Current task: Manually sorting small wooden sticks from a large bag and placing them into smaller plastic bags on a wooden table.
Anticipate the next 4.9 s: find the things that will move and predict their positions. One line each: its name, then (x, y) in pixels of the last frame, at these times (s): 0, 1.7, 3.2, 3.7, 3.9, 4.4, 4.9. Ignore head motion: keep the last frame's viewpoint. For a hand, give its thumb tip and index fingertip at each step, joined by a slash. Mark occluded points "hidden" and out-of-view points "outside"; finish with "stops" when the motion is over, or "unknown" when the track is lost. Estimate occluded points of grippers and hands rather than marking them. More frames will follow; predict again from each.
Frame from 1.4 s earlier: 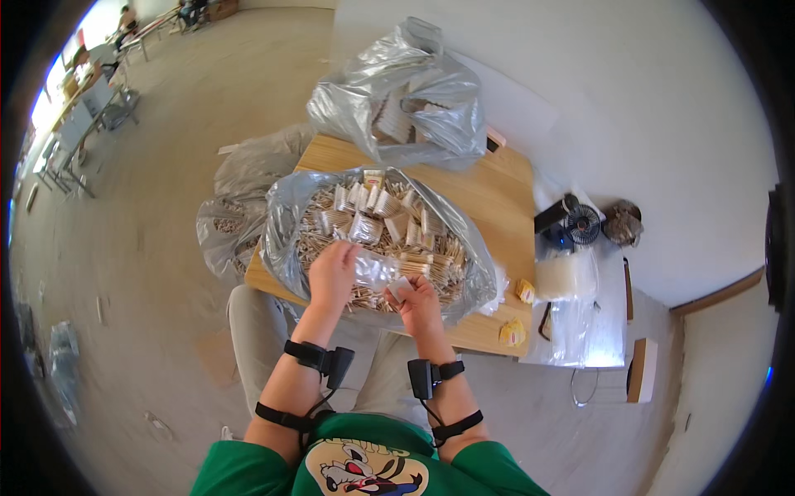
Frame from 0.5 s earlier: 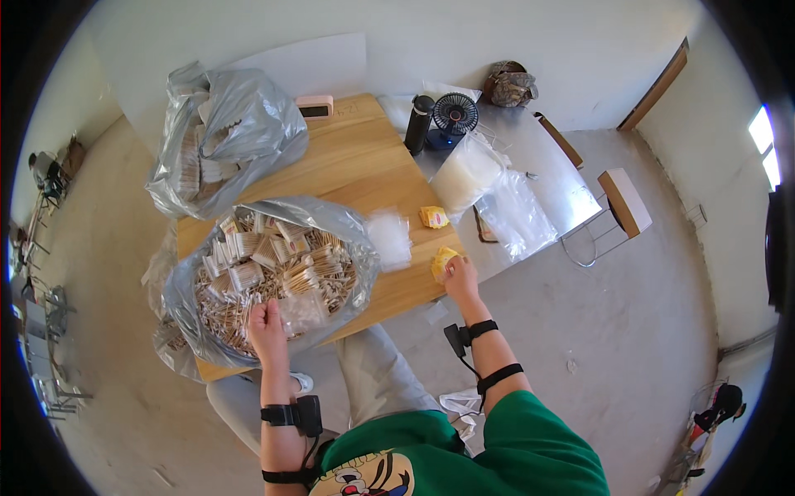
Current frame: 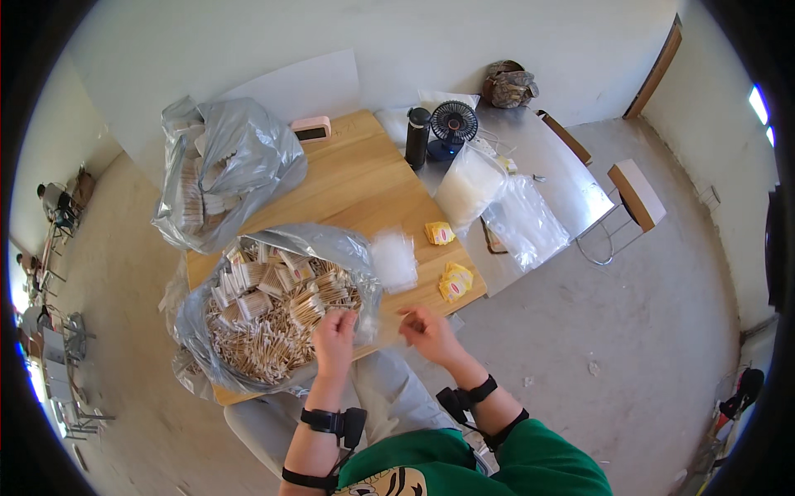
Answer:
stack of small clear plastic bags: (394, 260) (400, 262) (411, 269) (402, 265) (404, 269) stops
left hand: (355, 314)/(353, 319) (399, 288)/(374, 247) (400, 271)/(392, 253) (393, 273)/(375, 251) (397, 282)/(378, 255) (397, 274)/(382, 263) (386, 267)/(382, 264)
right hand: (403, 329)/(402, 315) (426, 262)/(425, 250) (445, 243)/(422, 245) (415, 282)/(421, 243) (414, 286)/(421, 248) (412, 288)/(418, 251) (409, 290)/(413, 252)

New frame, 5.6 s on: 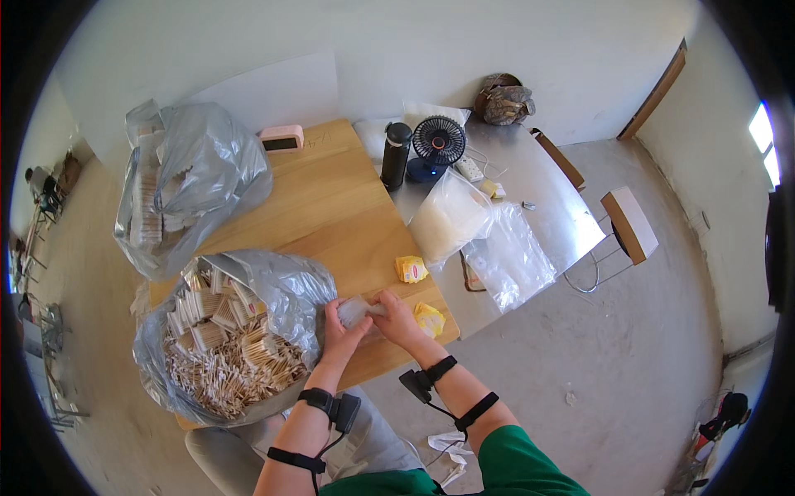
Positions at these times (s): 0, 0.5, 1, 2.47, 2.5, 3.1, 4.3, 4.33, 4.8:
stack of small clear plastic bags: (356, 311) (372, 299) (375, 310) (460, 266) (466, 255) (459, 206) (457, 226) (459, 226) (454, 220)
large clear bag filled with small bags: (450, 217) (450, 217) (450, 217) (450, 217) (450, 217) (450, 217) (438, 203) stops
left hand: (365, 318)/(346, 301) (363, 301)/(348, 288) (368, 314)/(348, 299) (453, 278)/(445, 248) (457, 271)/(449, 241) (445, 228)/(442, 206) (452, 240)/(461, 222) (452, 241)/(462, 223) (446, 242)/(455, 235)
right hand: (368, 317)/(375, 299) (383, 312)/(394, 275) (378, 321)/(389, 290) (477, 247)/(472, 237) (484, 236)/(482, 227) (463, 191)/(460, 188) (459, 219)/(451, 205) (460, 219)/(450, 204) (474, 235)/(444, 209)

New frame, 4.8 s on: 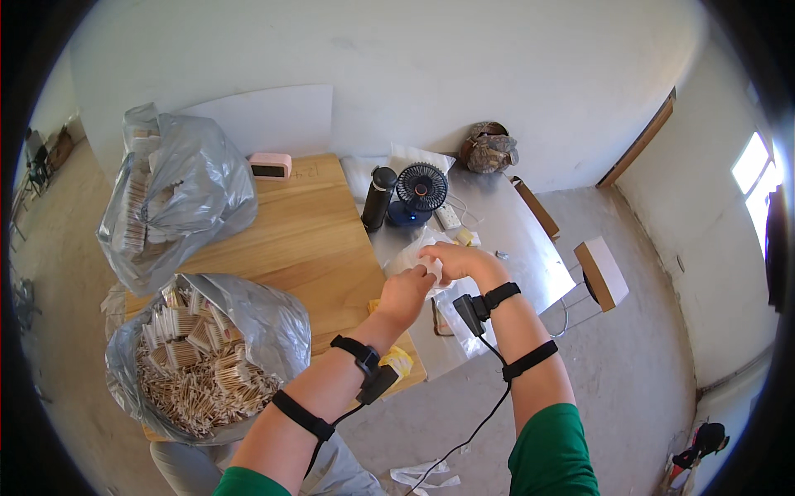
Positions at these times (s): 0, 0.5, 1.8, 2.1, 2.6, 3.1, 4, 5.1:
stack of small clear plastic bags: (429, 269) (416, 279) (425, 268) hidden hidden hidden hidden hidden
large clear bag filled with small bags: (414, 253) (407, 260) (416, 257) (425, 266) stops
left hand: (420, 290)/(429, 284) (407, 290)/(420, 284) (427, 276)/(424, 267) (424, 261)/(424, 257) (370, 344)/(372, 333) (384, 381)/(369, 348) unknown
right hand: (447, 284)/(420, 257) (426, 285)/(411, 267) (445, 267)/(451, 258) (448, 261)/(456, 261) (450, 314)/(451, 314) (393, 370)/(406, 346) (394, 372)/(402, 353) (395, 372)/(400, 357)

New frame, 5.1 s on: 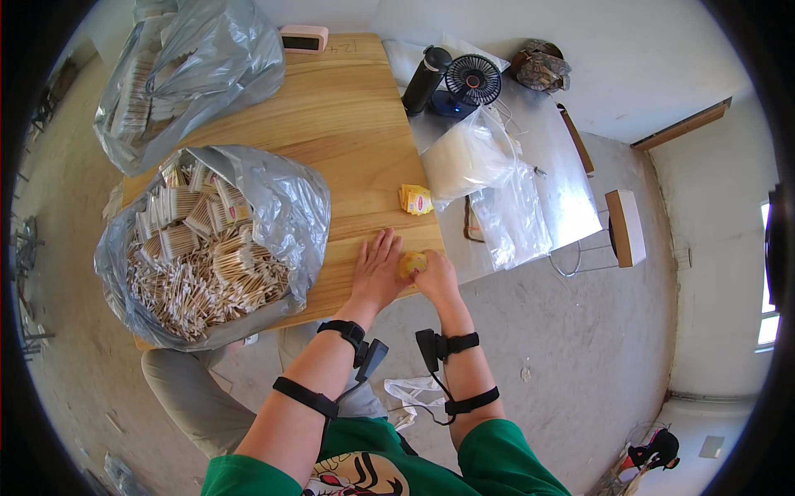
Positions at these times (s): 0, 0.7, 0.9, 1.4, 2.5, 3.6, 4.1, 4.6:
loose pile of yellow labels: (412, 264) (397, 254) (396, 255) (395, 252) (393, 253) (395, 253) (394, 252) (387, 259)
right hand: (417, 273)/(423, 257) (396, 259)/(400, 248) (392, 260)/(400, 245) (394, 261)/(404, 235) (402, 262)/(398, 246) (396, 259)/(397, 243) (397, 258)/(395, 246) (428, 230)/(428, 208)

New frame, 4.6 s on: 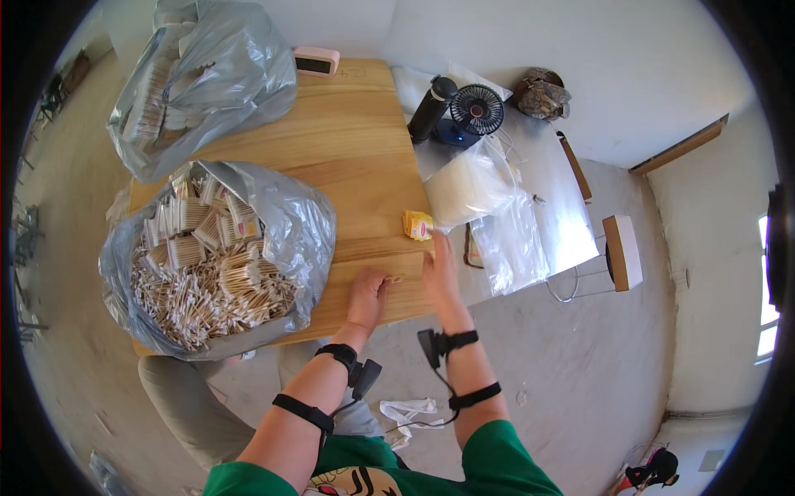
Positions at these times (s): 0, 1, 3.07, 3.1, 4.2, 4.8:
small stack of yellow labels: (417, 226) (411, 232) (400, 271) (400, 271) (399, 271) (392, 275)
left hand: (387, 281)/(387, 279) (391, 283)/(391, 279) (398, 291)/(396, 258) stops
right hand: (430, 255)/(431, 233) (416, 239)/(418, 218) (404, 288)/(411, 255) (403, 287)/(410, 255) (397, 284)/(410, 254) (399, 286)/(397, 265)

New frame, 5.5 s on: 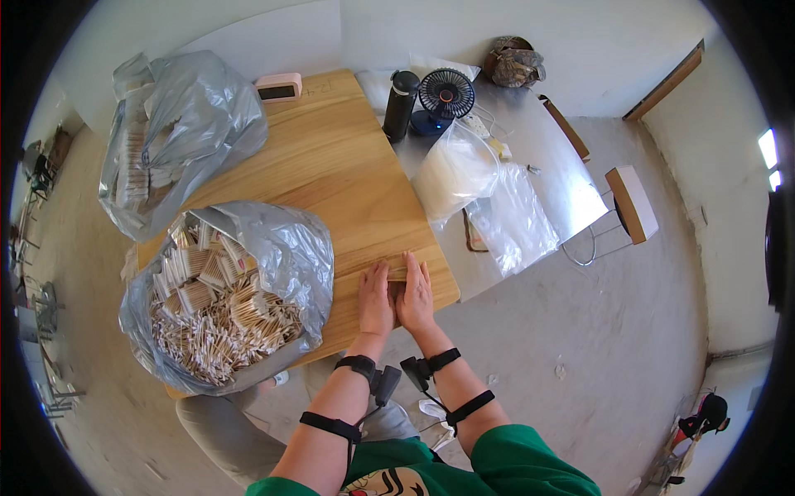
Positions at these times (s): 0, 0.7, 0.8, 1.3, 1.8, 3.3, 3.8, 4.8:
loose pile of yellow labels: (396, 283) (396, 276) (395, 272) (379, 167) (365, 170) (359, 184) stops
small stack of yellow labels: (396, 280) (396, 275) (395, 270) (379, 167) (365, 170) (359, 184) stops
left hand: (388, 287)/(385, 265) (384, 284)/(382, 271) (385, 282)/(380, 266) (387, 301)/(379, 279) (390, 295)/(383, 274) (258, 330)/(252, 308) (259, 334)/(254, 314) (251, 331)/(254, 338)
right hand: (406, 285)/(410, 254) (404, 282)/(401, 267) (400, 276)/(399, 264) (385, 166)/(387, 163) (387, 183)/(387, 173) (296, 274)/(284, 258) (248, 244)/(252, 236) (254, 335)/(243, 327)

